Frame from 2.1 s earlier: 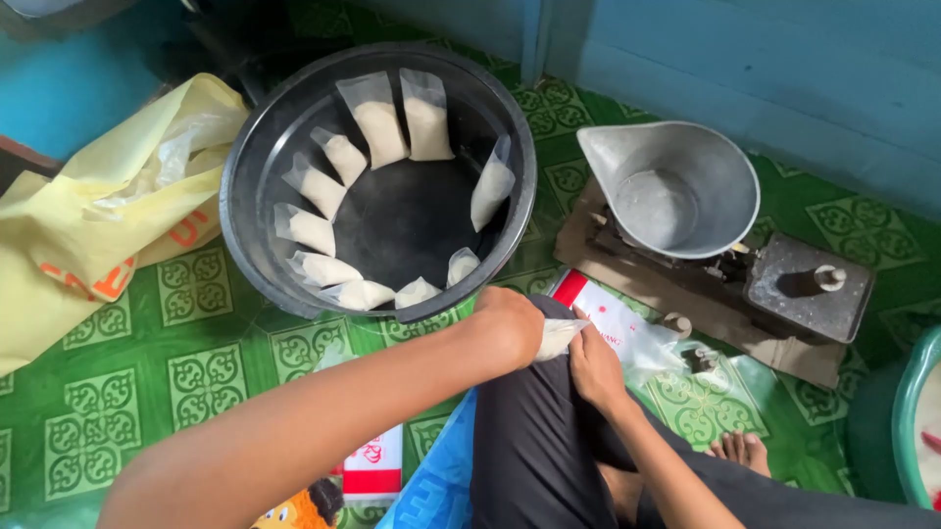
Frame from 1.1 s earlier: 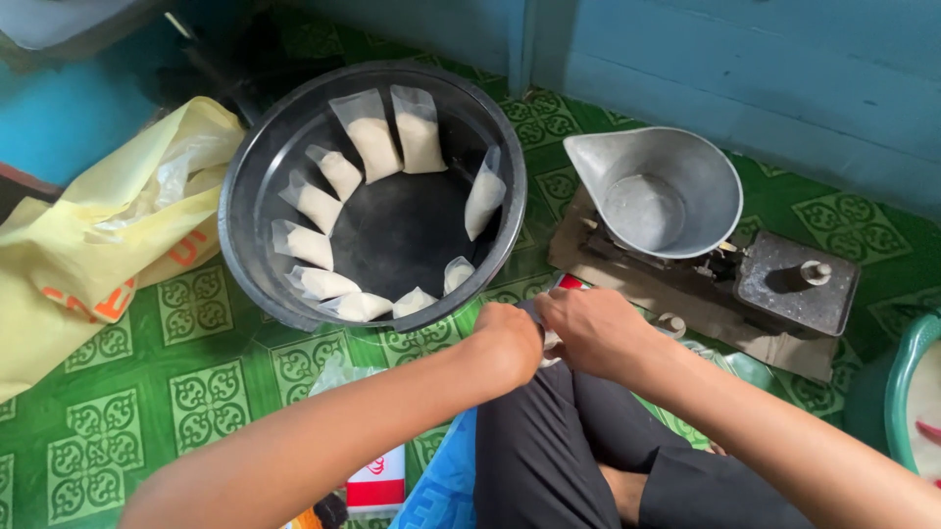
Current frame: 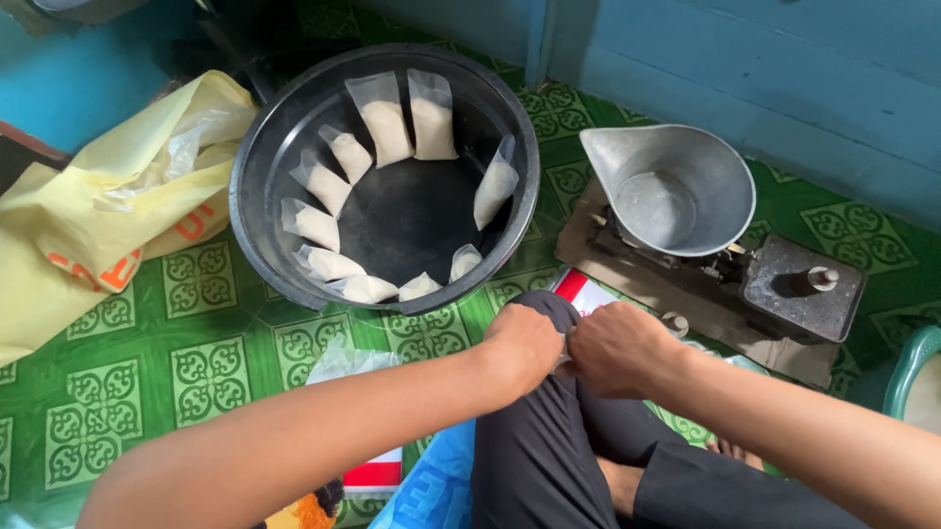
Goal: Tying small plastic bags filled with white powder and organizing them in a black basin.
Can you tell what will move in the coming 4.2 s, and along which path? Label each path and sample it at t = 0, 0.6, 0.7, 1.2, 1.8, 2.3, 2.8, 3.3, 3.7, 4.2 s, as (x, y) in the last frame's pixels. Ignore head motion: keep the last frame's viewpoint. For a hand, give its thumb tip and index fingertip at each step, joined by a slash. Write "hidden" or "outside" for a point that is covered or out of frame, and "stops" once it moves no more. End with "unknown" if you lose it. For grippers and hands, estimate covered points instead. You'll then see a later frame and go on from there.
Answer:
small plastic bag of white powder: (565, 360) (567, 374) (567, 375) (573, 396) (587, 418) (565, 367) (557, 354) (550, 340) (555, 346) (553, 352)
left hand: (539, 352)/(533, 356) (536, 363)/(533, 366) (539, 364)/(535, 367) (538, 387)/(531, 386) (544, 421)/(536, 427) (534, 377)/(526, 387) (547, 370)/(534, 327) (531, 382)/(520, 354) (516, 362)/(518, 355) (527, 350)/(525, 351)
right hand: (569, 364)/(608, 367) (571, 368)/(605, 365) (572, 365)/(605, 366) (571, 387)/(617, 391) (590, 429)/(627, 407) (588, 376)/(604, 381) (575, 340)/(585, 352) (584, 338)/(592, 360) (572, 354)/(593, 353) (552, 361)/(563, 338)

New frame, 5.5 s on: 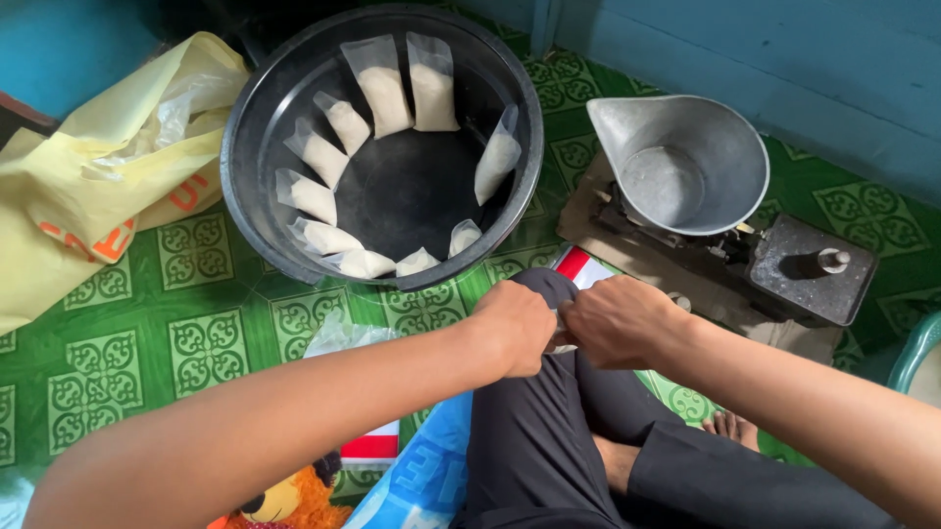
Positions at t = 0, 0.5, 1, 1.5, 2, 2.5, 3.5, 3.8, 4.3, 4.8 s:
small plastic bag of white powder: (562, 341) (569, 356) (570, 376) (575, 408) (581, 413) (574, 393) (579, 388) (580, 384) (588, 373) (592, 378)
left hand: (531, 341)/(521, 340) (534, 348)/(524, 355) (537, 394)/(526, 386) (544, 412)/(546, 423) (548, 427)/(545, 429) (541, 413)/(542, 419) (577, 396)/(532, 416) (573, 365)/(551, 406) (574, 357)/(555, 391) (577, 368)/(560, 400)
right hand: (580, 329)/(604, 341) (592, 340)/(618, 356) (594, 374)/(621, 389) (601, 397)/(617, 407) (629, 414)/(632, 417) (649, 408)/(635, 411) (589, 392)/(641, 409) (592, 367)/(624, 403) (606, 363)/(644, 387) (606, 364)/(648, 400)

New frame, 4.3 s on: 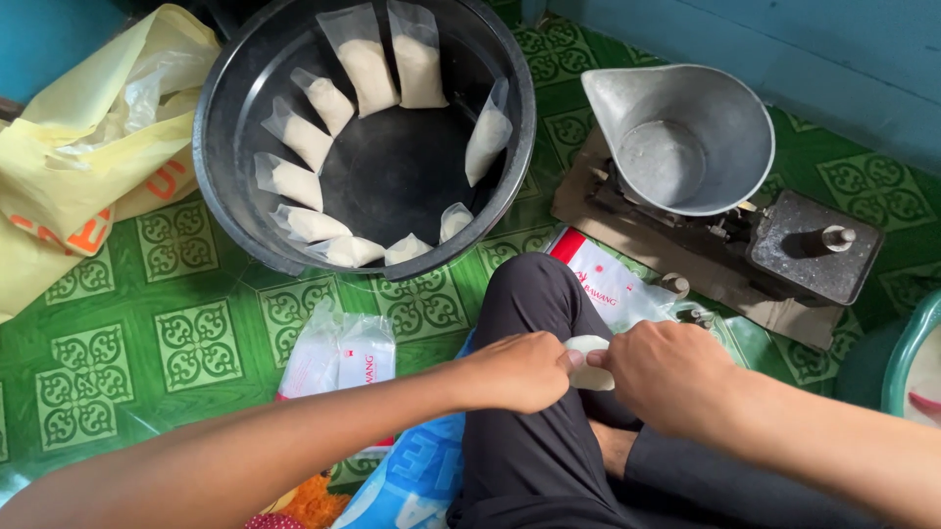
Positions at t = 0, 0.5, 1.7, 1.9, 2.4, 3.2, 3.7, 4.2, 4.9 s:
small plastic bag of white powder: (588, 363) (592, 369) (573, 346) (573, 344) (572, 355) (570, 331) (573, 341) (554, 351) (558, 337)
left hand: (574, 348)/(554, 382) (577, 361)/(559, 393) (565, 349)/(566, 382) (561, 354)/(570, 385) (561, 356)/(561, 388) (541, 320)/(554, 352) (557, 331)/(550, 349) (537, 339)/(531, 314) (535, 365)/(525, 341)
right hand: (606, 352)/(646, 376) (607, 355)/(650, 391) (590, 348)/(593, 379) (589, 349)/(592, 382) (593, 350)/(597, 384) (567, 353)/(552, 357) (562, 363)/(549, 353) (554, 371)/(538, 380) (567, 341)/(571, 373)

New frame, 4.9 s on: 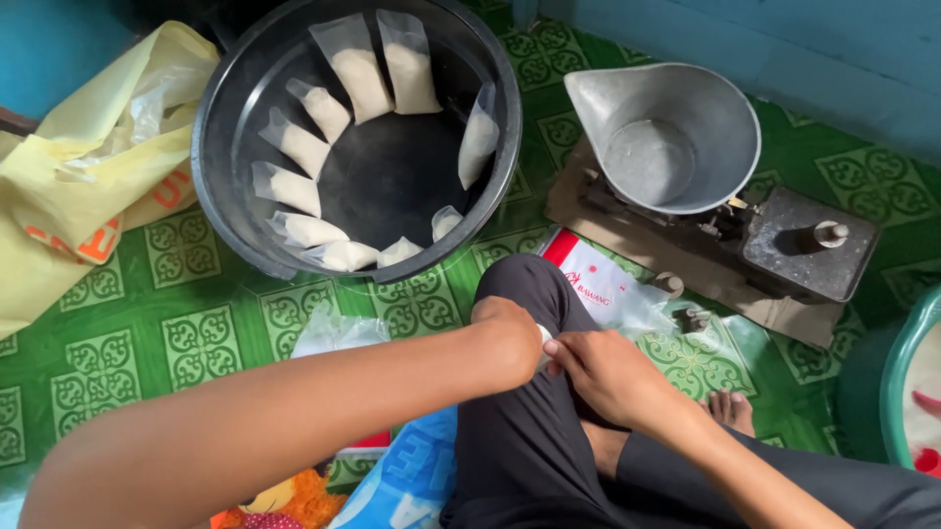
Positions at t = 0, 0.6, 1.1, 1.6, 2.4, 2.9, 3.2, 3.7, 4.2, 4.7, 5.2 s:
left hand: (521, 367)/(513, 343) (493, 356)/(502, 349) (479, 348)/(492, 348) (516, 357)/(519, 330) (492, 334)/(512, 328) (510, 321)/(508, 325) (532, 368)/(534, 296) (499, 375)/(506, 358) (509, 357)/(502, 363) (504, 350)/(497, 367) (501, 353)/(499, 368)
right hand: (549, 343)/(555, 375) (575, 348)/(576, 346) (539, 356)/(542, 338) (545, 348)/(542, 336) (557, 343)/(554, 333) (552, 338)/(545, 334) (550, 338)/(544, 336) (540, 341)/(536, 340) (543, 350)/(556, 347) (538, 365)/(556, 334) (542, 343)/(557, 345)

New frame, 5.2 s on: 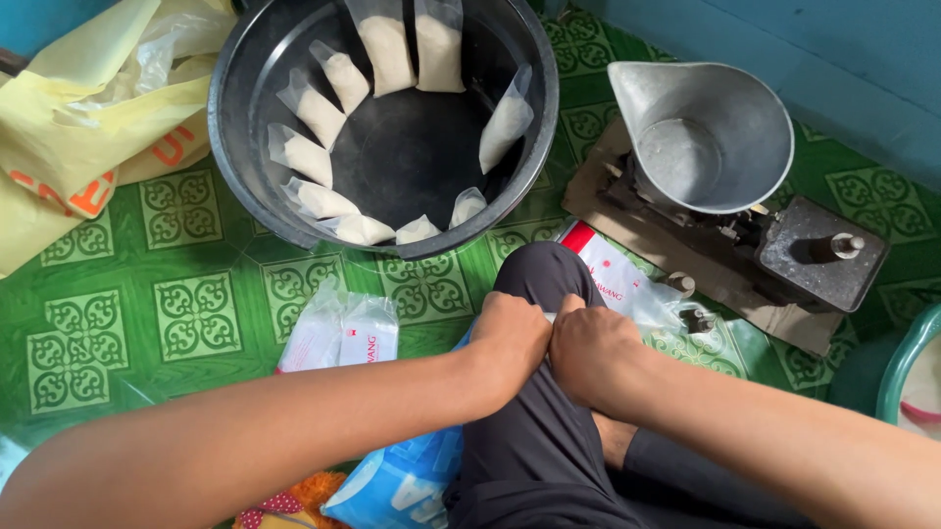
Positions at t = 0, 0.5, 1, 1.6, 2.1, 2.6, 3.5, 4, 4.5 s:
small plastic bag of white powder: (551, 322) (556, 335) (561, 320) (561, 345) (566, 345) (567, 349) (562, 383) (583, 369) (592, 341)
left hand: (521, 336)/(517, 351) (521, 333)/(509, 348) (536, 333)/(522, 344) (521, 343)/(518, 361) (538, 351)/(523, 366) (551, 346)/(534, 369) (531, 380)/(500, 386) (564, 361)/(558, 372) (575, 344)/(575, 342)
right hand: (562, 329)/(576, 333) (561, 346)/(592, 341) (601, 329)/(607, 334) (582, 339)/(604, 357) (598, 349)/(614, 371) (576, 333)/(614, 371) (584, 364)/(612, 384) (591, 342)/(622, 378) (599, 341)/(630, 358)

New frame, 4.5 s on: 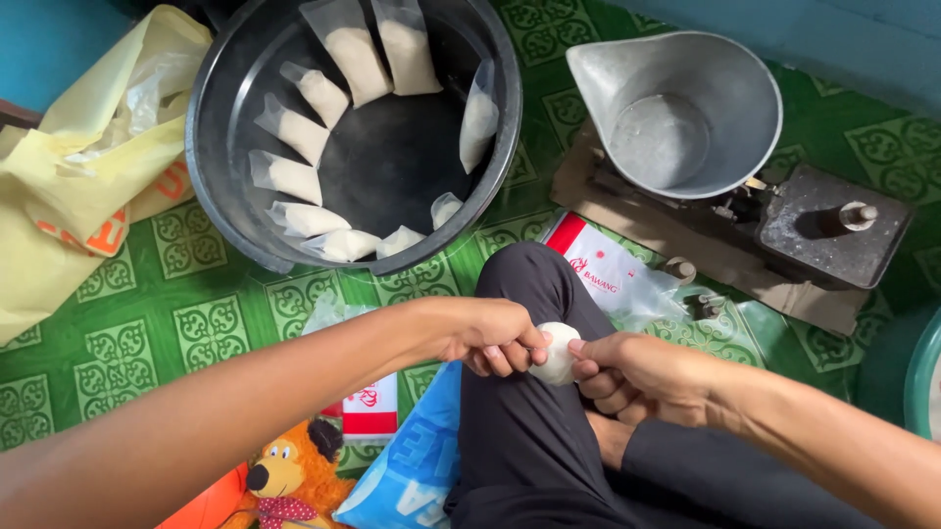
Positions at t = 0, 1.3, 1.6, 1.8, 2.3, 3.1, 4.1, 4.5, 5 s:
small plastic bag of white powder: (556, 353) hidden (753, 390) (847, 458) (736, 439) (605, 417) (582, 380) (565, 348) (545, 321)
left hand: (538, 357)/(537, 356) (640, 362)/(623, 371) (778, 497)/(795, 524) unknown
right hand: (565, 352)/(595, 369) (603, 381)/(621, 393) (847, 376)/(852, 435) (814, 373)/(783, 410) (740, 524)/(749, 471) (678, 383)/(701, 416) (610, 384)/(633, 406) (587, 346)/(596, 374) (571, 339)/(564, 365)

